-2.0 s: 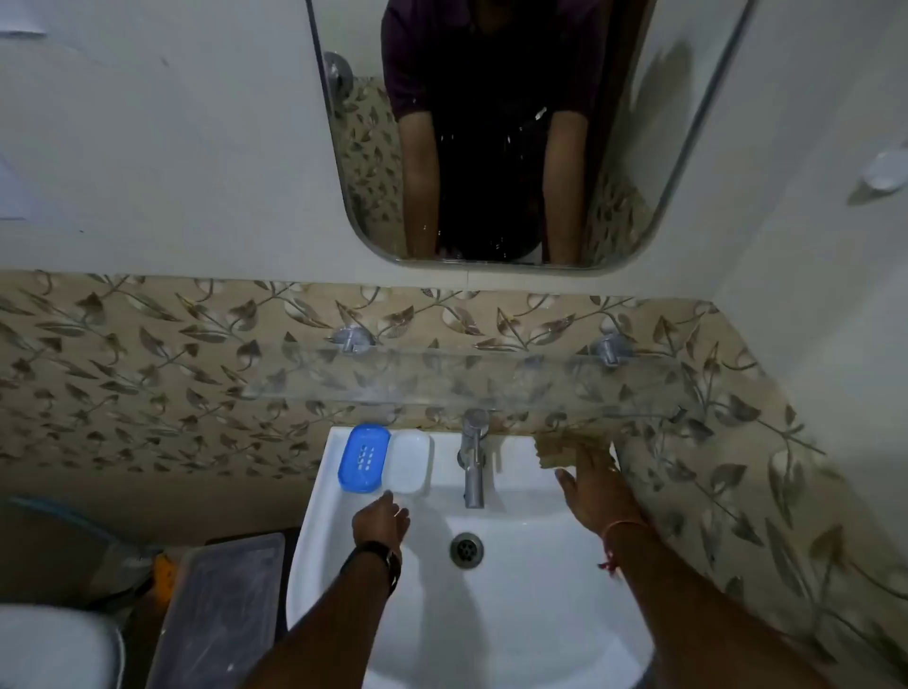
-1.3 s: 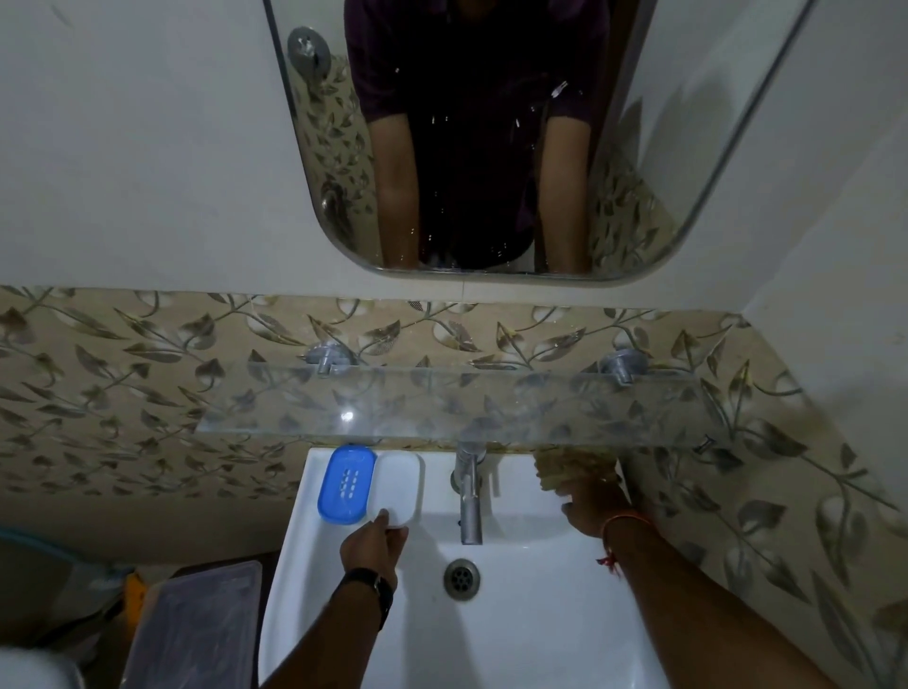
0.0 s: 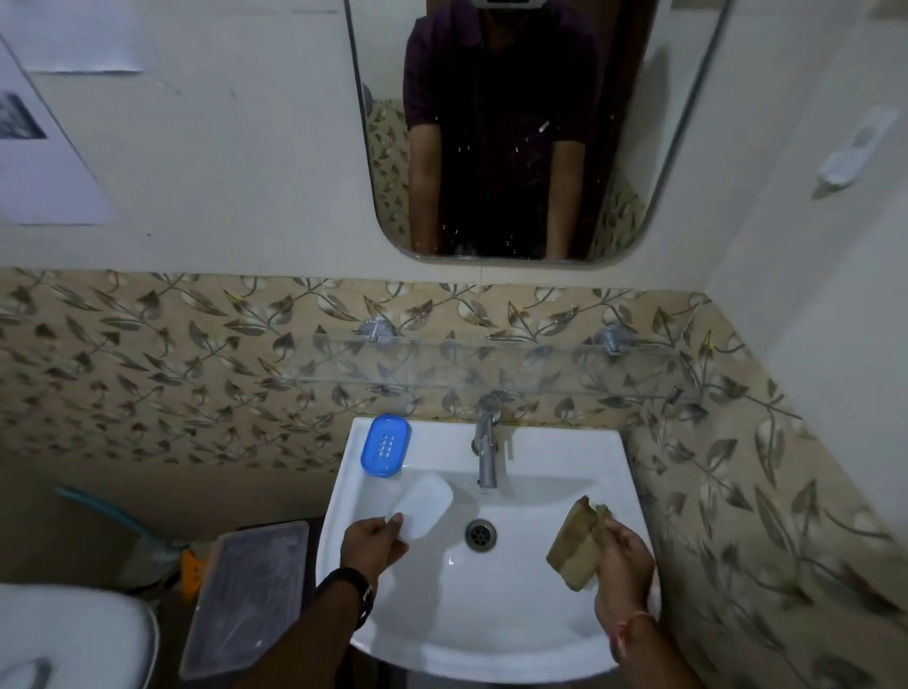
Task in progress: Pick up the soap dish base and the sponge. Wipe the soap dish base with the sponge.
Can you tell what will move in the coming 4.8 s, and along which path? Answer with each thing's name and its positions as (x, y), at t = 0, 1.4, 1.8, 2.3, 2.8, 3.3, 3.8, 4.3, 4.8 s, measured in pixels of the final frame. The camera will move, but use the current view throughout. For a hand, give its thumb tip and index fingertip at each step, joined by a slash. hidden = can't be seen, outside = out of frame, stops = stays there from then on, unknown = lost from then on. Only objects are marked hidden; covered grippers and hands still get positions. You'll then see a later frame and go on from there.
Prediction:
white soap dish base: (423, 506) hidden (469, 510) (465, 505) (475, 505) (498, 479) (509, 480) (507, 472) (501, 470)
olive-brown sponge cloth: (576, 543) (511, 549) (490, 550) (488, 513) (490, 493) (488, 497) (495, 503) (539, 475) (484, 508)
left hand: (400, 519)/(400, 537) (466, 523)/(455, 505) (465, 509)/(451, 499) (467, 477)/(495, 479) (471, 485)/(493, 468) (487, 473)/(508, 449) (494, 476)/(514, 452) (501, 468)/(512, 438) (482, 464)/(492, 442)
right hand: (591, 533)/(594, 520) (523, 544)/(535, 527) (495, 537)/(509, 523) (482, 497)/(496, 478) (505, 505)/(487, 503) (527, 500)/(491, 493) (522, 514)/(488, 505) (533, 451)/(519, 444) (509, 510)/(473, 506)

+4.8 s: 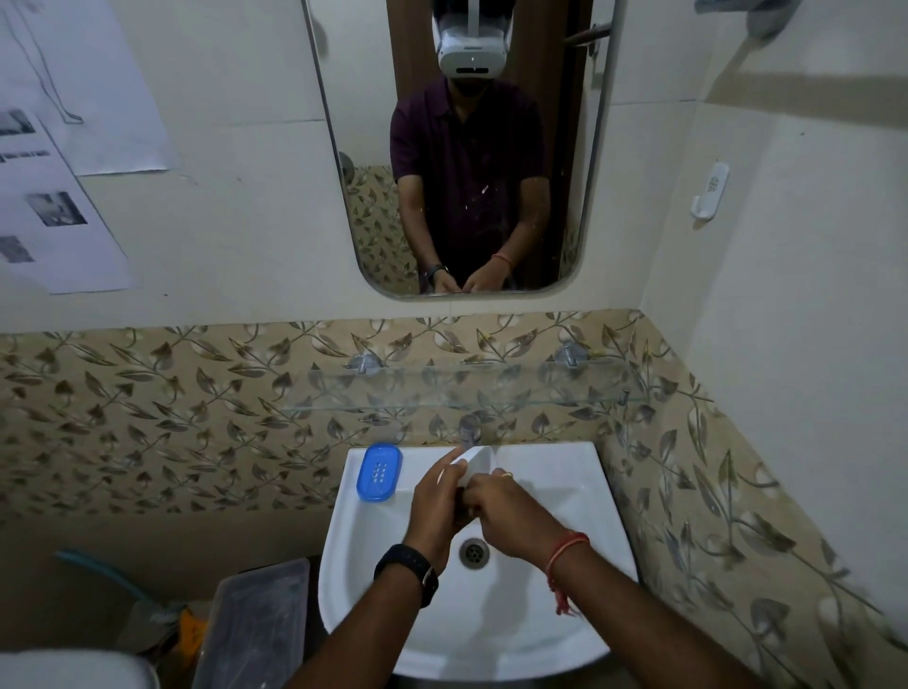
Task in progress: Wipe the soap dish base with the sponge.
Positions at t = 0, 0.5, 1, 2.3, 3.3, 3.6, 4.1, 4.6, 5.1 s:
white soap dish base: (474, 467) (471, 491) (443, 468) (429, 462) (402, 455) (415, 439) (391, 447) (415, 462) (454, 448)
olive-brown sponge cloth: (464, 506) (481, 480) (506, 520) (477, 456) (491, 478) (433, 464) (464, 477) (427, 451) (465, 537)
left hand: (458, 464)/(466, 446) (469, 470)/(474, 463) (432, 445)/(437, 437) (422, 460)/(424, 430) (389, 441)/(391, 422) (413, 454)/(420, 424) (365, 440)/(374, 422) (400, 450)/(423, 437) (424, 455)/(444, 431)
right hand: (485, 506)/(454, 506) (509, 498)/(489, 482) (504, 498)/(488, 483) (478, 438)/(487, 420) (492, 464)/(482, 450) (430, 435)/(424, 419) (474, 476)/(459, 478) (448, 460)/(436, 445) (442, 493)/(426, 497)

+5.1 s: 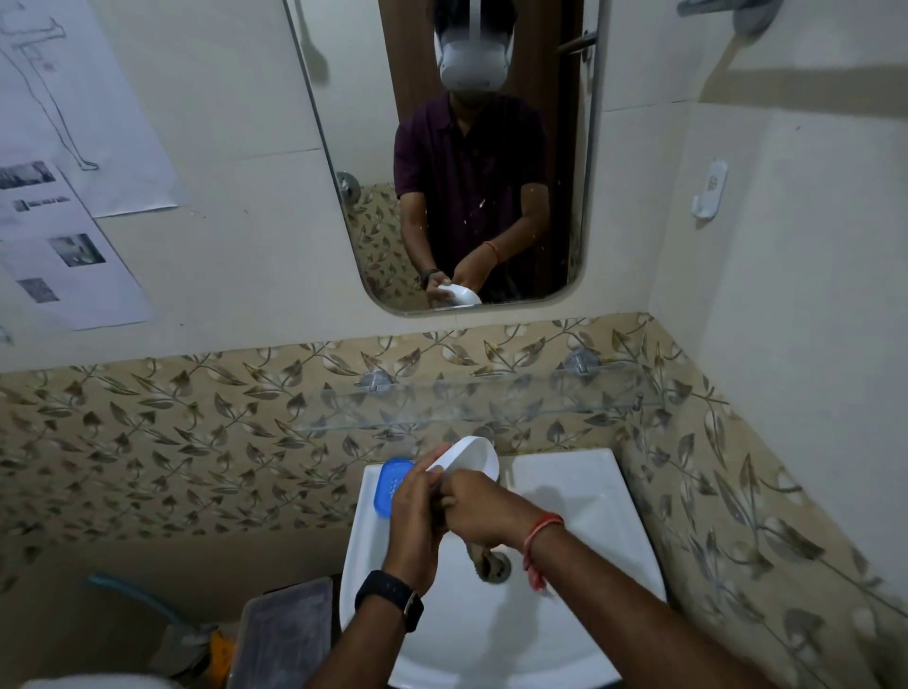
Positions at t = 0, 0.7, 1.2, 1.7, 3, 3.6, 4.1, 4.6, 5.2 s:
white soap dish base: (465, 463) (442, 463) (434, 466) (429, 470) (462, 467) (428, 460) (444, 456) (440, 464) (423, 458)
olive-brown sponge cloth: (480, 554) (467, 456) (484, 553) (459, 459) (472, 575) (516, 533) (442, 511) (475, 461) (519, 508)
left hand: (435, 471)/(454, 446) (417, 454)/(433, 433) (403, 459)/(417, 435) (406, 461)/(430, 442) (436, 472)/(453, 446) (396, 450)/(412, 427) (418, 453)/(433, 426) (421, 454)/(436, 429) (391, 446)/(407, 422)
right hand: (455, 510)/(439, 514) (475, 471)/(457, 461) (467, 532)/(443, 545) (451, 436)/(447, 430) (455, 521)/(431, 506) (512, 503)/(486, 488) (453, 507)/(423, 503) (475, 455)/(466, 433) (499, 483)/(489, 471)

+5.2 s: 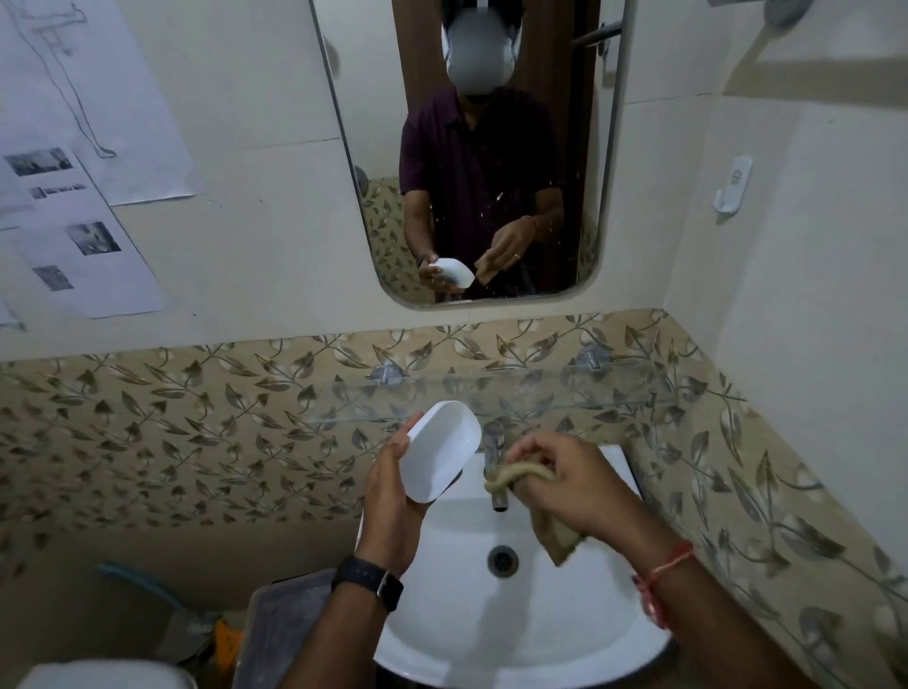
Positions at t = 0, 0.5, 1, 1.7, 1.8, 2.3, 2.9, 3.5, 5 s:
white soap dish base: (438, 450) (484, 468) (447, 472) (403, 455) (405, 461) (390, 465) (435, 463) (432, 460) hidden
olive-brown sponge cloth: (536, 501) (491, 550) (502, 468) (528, 516) (545, 492) (541, 472) (445, 503) (463, 434) (579, 511)
left hand: (406, 438)/(422, 415) (445, 464)/(472, 448) (421, 450)/(447, 431) (377, 444)/(420, 439) (376, 443)/(425, 440) (386, 463)/(435, 444) (445, 480)/(465, 461) (441, 466)/(468, 433) unknown
right hand: (516, 477)/(506, 464) (463, 523)/(442, 517) (505, 465)/(493, 456) (530, 487)/(526, 477) (557, 469)/(543, 461) (545, 452)/(528, 441) (455, 499)/(416, 470) (476, 440)/(449, 433) (592, 491)/(551, 511)

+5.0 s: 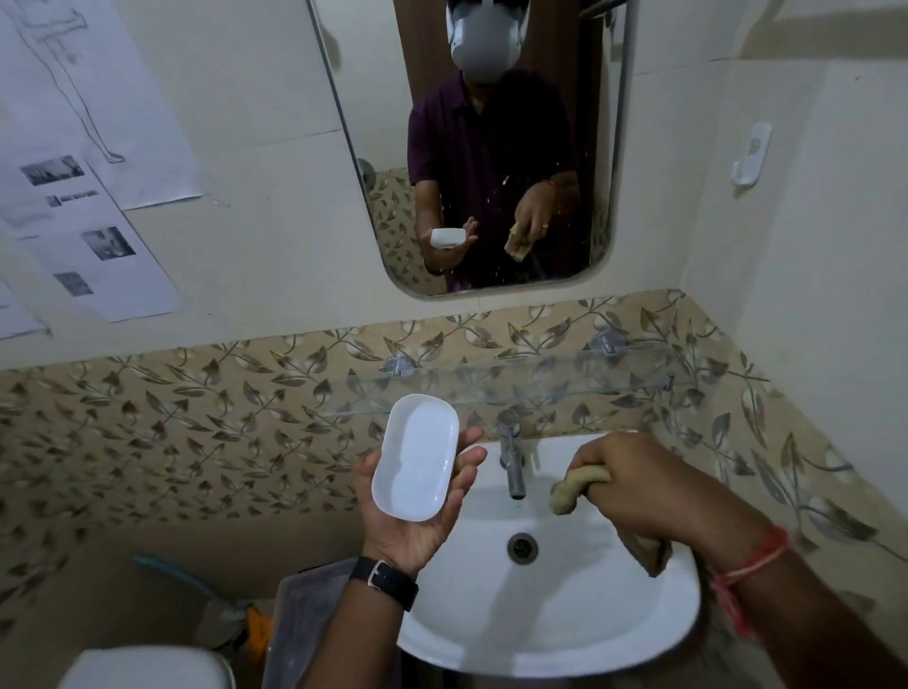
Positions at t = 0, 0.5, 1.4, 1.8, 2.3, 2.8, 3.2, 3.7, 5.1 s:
white soap dish base: hidden (453, 452) (493, 445) (468, 429) (464, 421) (455, 414) (493, 461) (494, 458) (467, 436)
olive-brown sponge cloth: (596, 497) (568, 445) (509, 432) (501, 464) (484, 441) (474, 456) (497, 402) (528, 425) (486, 410)
right hand: (609, 477)/(567, 498) (560, 428)/(531, 416) (530, 444)/(503, 415) (527, 484)/(497, 450) (508, 463)/(475, 424) (509, 468)/(472, 436) (512, 406)/(481, 396) (529, 412)/(491, 398) (492, 416)/(472, 388)

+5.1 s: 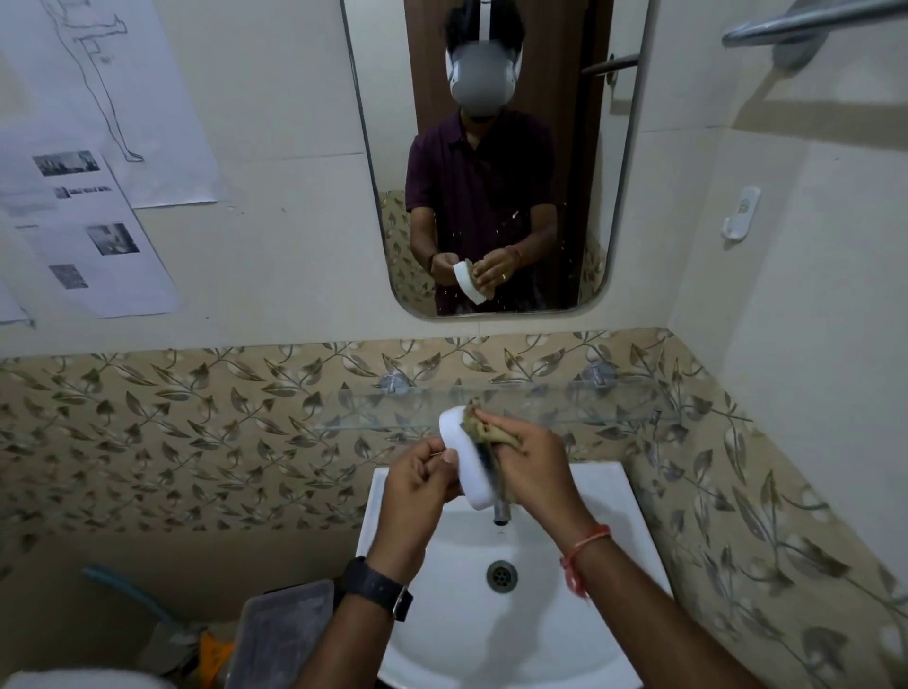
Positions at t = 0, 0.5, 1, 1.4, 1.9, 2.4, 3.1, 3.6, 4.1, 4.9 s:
white soap dish base: (467, 456) (466, 460) (442, 434) (453, 440) (438, 450) (448, 454) (455, 456) (471, 487) (478, 479) hidden
olive-brown sponge cloth: (487, 432) (460, 428) (452, 450) (524, 487) (480, 502) (487, 510) (520, 496) (474, 448) (501, 432) hidden
left hand: (449, 450)/(466, 441) (443, 444)/(461, 436) (431, 440)/(444, 431) (426, 439)/(439, 426) (415, 438)/(429, 427) (423, 441)/(437, 431) (442, 453)/(451, 455) (461, 463)/(469, 465) (465, 466)/(476, 466) unknown
right hand: (492, 437)/(474, 409) (482, 434)/(456, 401) (482, 463)/(449, 422) (537, 474)/(519, 444) (480, 491)/(462, 450) (486, 504)/(468, 461) (512, 478)/(503, 446) (509, 452)/(462, 425) (512, 440)/(475, 417) unknown

